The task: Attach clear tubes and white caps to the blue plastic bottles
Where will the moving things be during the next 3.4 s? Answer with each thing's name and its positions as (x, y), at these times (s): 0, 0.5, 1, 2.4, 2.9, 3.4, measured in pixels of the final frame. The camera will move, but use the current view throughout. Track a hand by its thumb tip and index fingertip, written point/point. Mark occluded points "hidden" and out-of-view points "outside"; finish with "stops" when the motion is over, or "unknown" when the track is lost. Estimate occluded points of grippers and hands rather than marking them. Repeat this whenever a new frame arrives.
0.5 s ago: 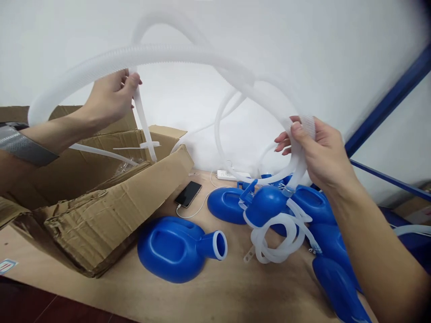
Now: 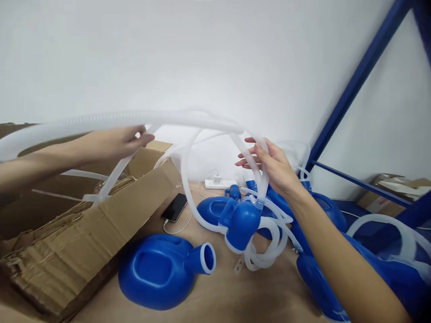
clear corrugated tube with blue funnel and white cap: (209, 121) (213, 144) (212, 141) (218, 172) (204, 188) (190, 193)
right hand: (251, 139)/(244, 141) (259, 136)/(250, 142) (249, 138)/(243, 136) outside (295, 182)/(295, 177) (269, 187)/(249, 165)

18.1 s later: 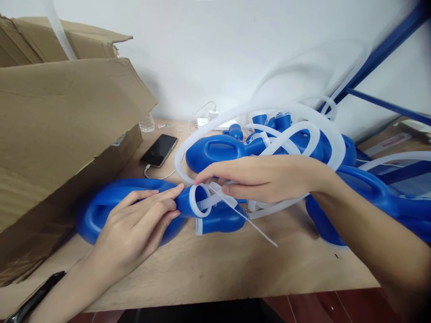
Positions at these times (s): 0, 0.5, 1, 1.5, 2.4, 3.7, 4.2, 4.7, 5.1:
clear corrugated tube with blue funnel and white cap: (286, 108) (317, 136) (287, 119) (283, 118) (265, 127) (247, 130) (244, 129) (239, 132) (239, 131)
left hand: (174, 209)/(177, 208) (181, 209)/(164, 170) (179, 207)/(147, 155) (172, 204)/(174, 177) (165, 203)/(178, 186) (165, 209)/(164, 196) (170, 213)/(168, 203) (163, 206)/(169, 199) (159, 210)/(170, 200)
right hand: (221, 190)/(193, 188) (213, 209)/(198, 186) (185, 216)/(202, 179) (177, 216)/(194, 181) (180, 217)/(173, 179) (182, 210)/(172, 197) (181, 208)/(170, 195) (181, 206)/(170, 197) (182, 206)/(172, 199)

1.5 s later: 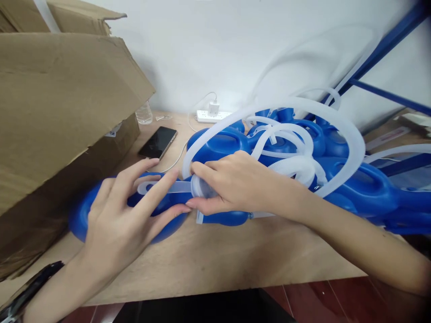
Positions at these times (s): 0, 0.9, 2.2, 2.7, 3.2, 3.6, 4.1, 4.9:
clear corrugated tube with blue funnel and white cap: (296, 102) (276, 113) (255, 116) (253, 115) (247, 118) (247, 117) (247, 117) (245, 114)
left hand: (173, 197)/(176, 168) (166, 196)/(179, 179) (166, 202)/(165, 189) (171, 206)/(170, 196) (164, 199)/(170, 192) (159, 203)/(171, 194) (162, 213)/(170, 198) (162, 210)/(170, 198)
right hand: (179, 209)/(196, 173) (182, 211)/(174, 171) (185, 203)/(173, 190) (184, 201)/(171, 188) (183, 199)/(171, 190) (184, 199)/(173, 193) (186, 201)/(177, 194) (184, 198)/(172, 193)

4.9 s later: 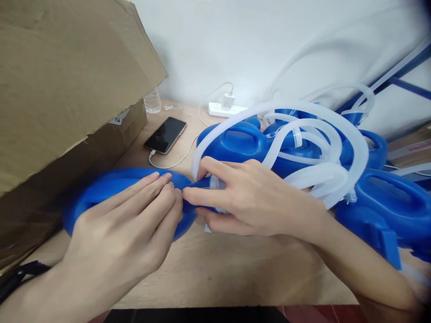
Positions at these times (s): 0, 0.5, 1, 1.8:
clear corrugated tube with blue funnel and white cap: (300, 105) (293, 105) (288, 107) (311, 113)
blue plastic bottle with handle: (131, 206) (128, 208) (127, 210) (137, 213)
left hand: (171, 217)/(180, 202) (173, 210)/(178, 200) (179, 202)/(180, 201) (202, 230)/(188, 200)
right hand: (198, 204)/(183, 195) (201, 206)/(185, 194) (205, 204)/(192, 199) (204, 230)/(192, 175)

